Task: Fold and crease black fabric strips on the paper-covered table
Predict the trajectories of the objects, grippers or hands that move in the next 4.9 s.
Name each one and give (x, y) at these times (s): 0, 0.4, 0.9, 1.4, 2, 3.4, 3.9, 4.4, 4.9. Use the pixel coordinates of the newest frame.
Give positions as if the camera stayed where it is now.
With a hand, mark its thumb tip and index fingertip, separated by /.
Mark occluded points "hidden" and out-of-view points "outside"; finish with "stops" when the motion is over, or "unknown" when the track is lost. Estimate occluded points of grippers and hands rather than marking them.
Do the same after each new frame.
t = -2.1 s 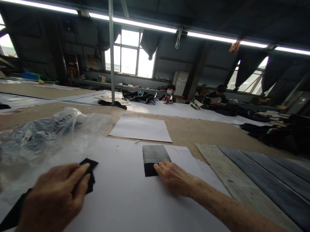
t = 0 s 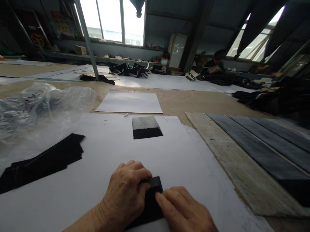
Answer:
black fabric strip: (143, 203) (147, 204) (149, 202) (147, 202) (149, 201) (130, 195) (126, 204) (123, 204) (121, 204)
left hand: (143, 182)/(151, 181) (149, 180)/(156, 187) (158, 185)/(163, 186) (150, 185)/(155, 183) (145, 191)/(139, 204) (117, 188)/(127, 196) (117, 192)/(127, 195) (108, 188)/(122, 188) (106, 198)/(117, 198)

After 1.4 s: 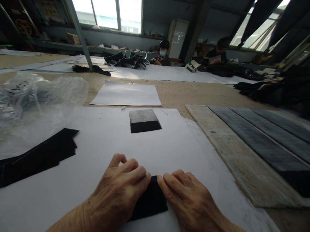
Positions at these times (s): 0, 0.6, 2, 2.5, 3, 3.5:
black fabric strip: (145, 198) (147, 197) (127, 192) (123, 201) (119, 201) (117, 201)
left hand: (148, 181)/(153, 178) (143, 187)/(136, 200) (112, 186)/(124, 192) (113, 189)/(124, 191) (102, 185)/(118, 184) (101, 196)/(113, 195)
right hand: (173, 191)/(156, 180) (167, 197)/(152, 190) (138, 188)/(133, 190) (137, 190)/(127, 180) (130, 190)/(122, 188) (125, 191)/(119, 192)

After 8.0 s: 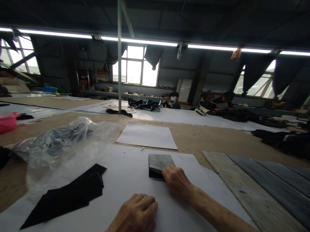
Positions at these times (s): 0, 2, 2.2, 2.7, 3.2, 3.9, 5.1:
black fabric strip: (161, 173) outside outside outside outside outside outside
left hand: (149, 217)/(159, 209) outside outside outside outside outside outside
right hand: (163, 179)/(164, 178) outside outside outside outside outside outside

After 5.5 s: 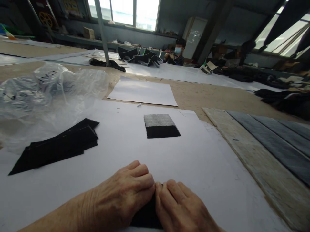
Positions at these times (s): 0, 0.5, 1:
black fabric strip: (151, 208) (147, 206) (144, 203)
left hand: (150, 190)/(149, 202) (135, 184)/(146, 190) (131, 184)/(139, 193)
right hand: (163, 195)/(154, 192) (164, 198)/(152, 187) (154, 190)/(149, 203)

